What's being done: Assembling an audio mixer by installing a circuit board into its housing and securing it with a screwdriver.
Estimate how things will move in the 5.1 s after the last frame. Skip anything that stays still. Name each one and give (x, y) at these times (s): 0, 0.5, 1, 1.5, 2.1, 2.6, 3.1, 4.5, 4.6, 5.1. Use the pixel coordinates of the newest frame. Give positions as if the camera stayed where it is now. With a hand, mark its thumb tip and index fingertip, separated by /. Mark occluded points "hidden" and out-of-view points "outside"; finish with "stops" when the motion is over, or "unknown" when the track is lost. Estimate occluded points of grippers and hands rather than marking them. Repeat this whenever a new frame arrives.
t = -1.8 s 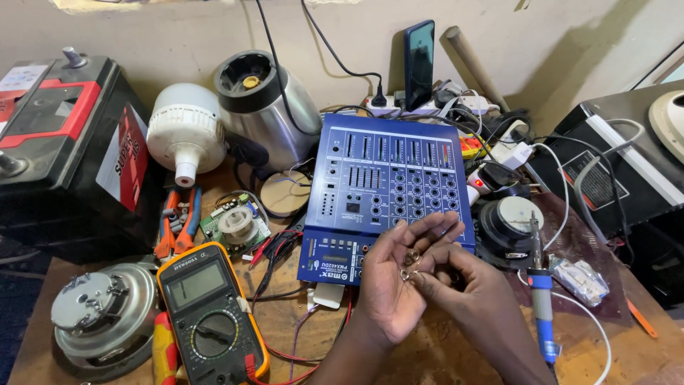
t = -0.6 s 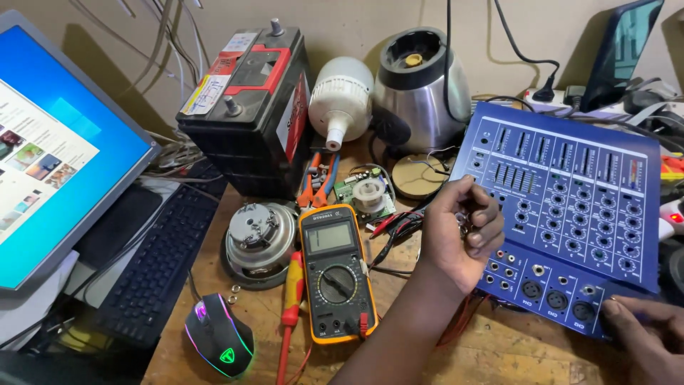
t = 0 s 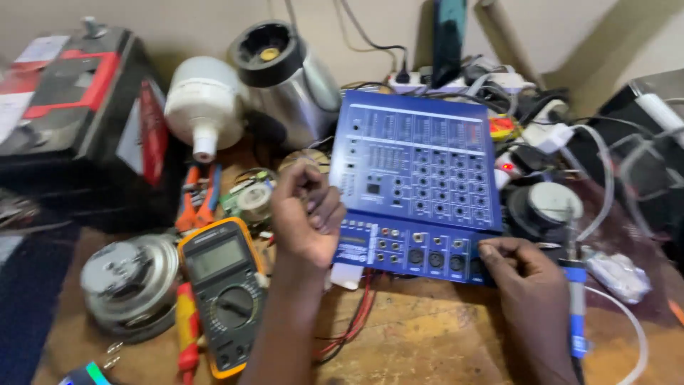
black mouse with colored lights: (85, 378) (85, 378) (85, 378) (85, 378) (85, 378) (85, 378) (85, 378) outside outside outside
left hand: (315, 164)/(314, 182) (352, 169)/(362, 190) (351, 169)/(363, 189) (347, 171)/(357, 188) (348, 171)/(357, 186) (409, 191)/(408, 207) (465, 251)/(456, 278) (94, 373)/(112, 362) (97, 371)/(119, 363) (155, 357)/(161, 358)
right hand: (487, 250)/(483, 247) (489, 241)/(487, 239) (483, 246)/(480, 239) (500, 243)/(487, 238) (481, 254)/(474, 245) (501, 247)/(494, 247) (375, 293)/(371, 299) (292, 295)/(285, 311) stops

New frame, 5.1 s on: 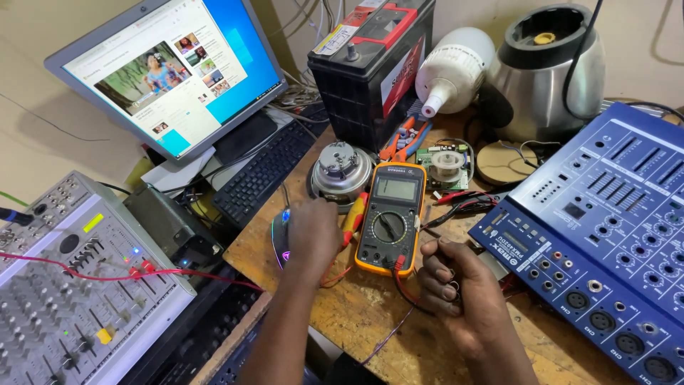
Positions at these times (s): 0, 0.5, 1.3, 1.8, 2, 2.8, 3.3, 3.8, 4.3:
handful of metal nuts and washers: (454, 289) (437, 285) (430, 281) (429, 277) (431, 276) hidden hidden outside hidden
left hand: (329, 225)/(332, 227) (349, 234)/(347, 229) (309, 229)/(308, 217) (304, 224)/(306, 210) (326, 220)/(323, 214) (514, 252)/(512, 271) outside outside (589, 221)/(609, 248)
right hand: (440, 242)/(428, 249) (421, 248)/(404, 261) (421, 242)/(403, 261) (423, 240)/(404, 260) (427, 240)/(408, 258) (580, 241)/(546, 261) outside/(656, 334) outside outside

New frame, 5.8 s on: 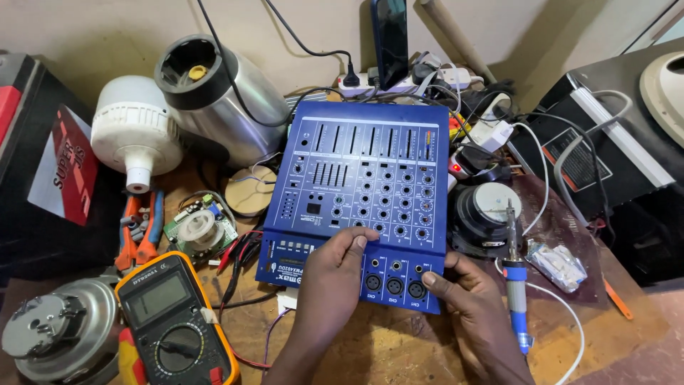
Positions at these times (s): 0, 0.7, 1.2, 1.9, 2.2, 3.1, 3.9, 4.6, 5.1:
blue audio mixer panel: (360, 203) (360, 202) (360, 204) (360, 204) (360, 204) (357, 203) (350, 202) (347, 208) (348, 202)
left hand: (359, 241)/(382, 239) (345, 234)/(362, 243) (326, 270)/(341, 275) (421, 339)/(429, 334) (435, 342)/(441, 337) (280, 222)/(273, 207) (259, 231)/(251, 223) (261, 246)/(260, 224) (252, 246)/(257, 235)
right hand: (424, 276)/(425, 261) (425, 269)/(429, 245) (414, 300)/(401, 294) unknown

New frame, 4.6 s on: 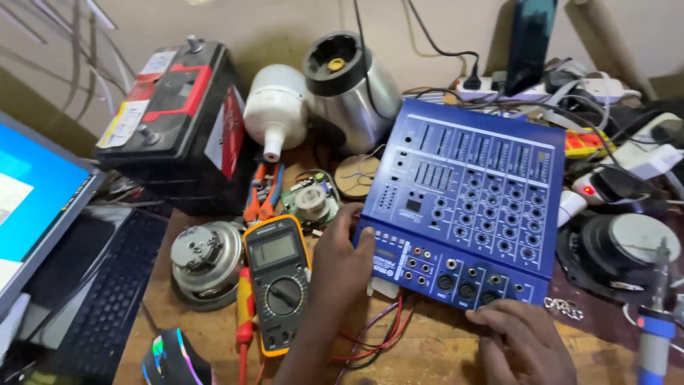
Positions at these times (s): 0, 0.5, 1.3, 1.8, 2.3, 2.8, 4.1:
blue audio mixer panel: (462, 207) (462, 203) (470, 200) (467, 206) (462, 213) (468, 192) (446, 198)
left hand: (365, 228)/(365, 209) (355, 227)/(360, 218) (354, 226)/(361, 219) (377, 230)/(367, 211) (352, 216)/(360, 211) (386, 236)/(388, 220) (358, 228)/(363, 208)
right hand: (488, 327)/(471, 316) (479, 323)/(460, 315) (483, 330)/(464, 318) (537, 267)/(552, 229) (570, 258)/(561, 230) (579, 226)/(594, 200) (525, 263)/(542, 210)

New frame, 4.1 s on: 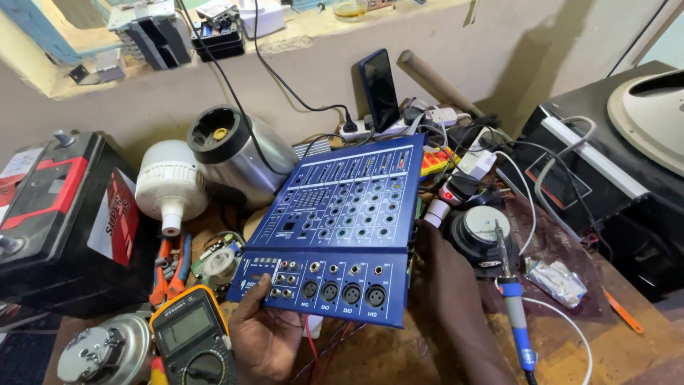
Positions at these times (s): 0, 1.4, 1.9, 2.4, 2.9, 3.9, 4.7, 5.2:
blue audio mixer panel: (336, 230) (340, 246) stops
blue and yellow screwdriver: hidden (498, 341) (448, 290) (409, 262) (407, 266) (434, 250) (526, 262) (529, 260)
left hand: (268, 276)/(272, 257) (297, 281)/(305, 284) (291, 296)/(290, 297) (226, 303)/(232, 324) (70, 359)/(82, 344) (85, 333)/(94, 317) (377, 326)/(382, 320) (380, 328)/(381, 321)
right hand: (410, 268)/(413, 220) (485, 340)/(476, 320) (404, 306)/(407, 298) (393, 299)/(380, 309) (391, 309)/(381, 310) (415, 287)/(397, 288) (461, 281)/(443, 262) (451, 278)/(444, 275)

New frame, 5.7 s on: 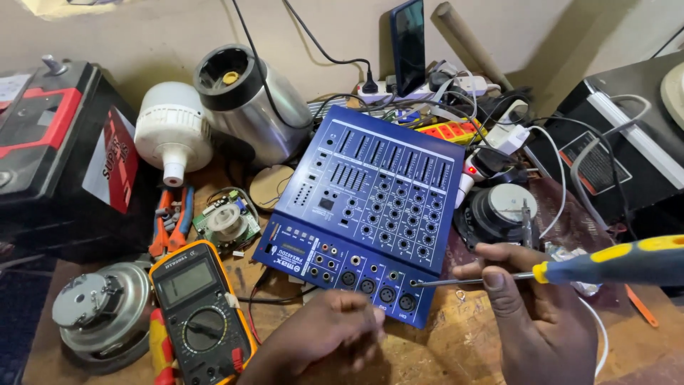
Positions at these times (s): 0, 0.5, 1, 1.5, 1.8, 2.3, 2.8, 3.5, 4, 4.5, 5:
blue and yellow screwdriver: (593, 267) (536, 258) (536, 248) (508, 241) (483, 243) (460, 232) (473, 246) (491, 234) (474, 235) (479, 234) (463, 257)
left hand: (383, 316)/(379, 339) (379, 313)/(378, 324) (388, 319)/(394, 316) (388, 309)/(393, 314) (391, 306)/(390, 320) (392, 305)/(397, 311) (392, 306)/(397, 312) (394, 316)/(401, 320) stops
right hand: (490, 268)/(483, 250) (458, 268)/(449, 256) (455, 261)/(448, 248) (434, 271)/(431, 253) (428, 279)/(417, 269) (423, 278)/(412, 267) (414, 280)/(419, 278) (419, 280)/(412, 265) (421, 283)/(412, 269) (418, 281)/(419, 276) (403, 286)/(409, 284)

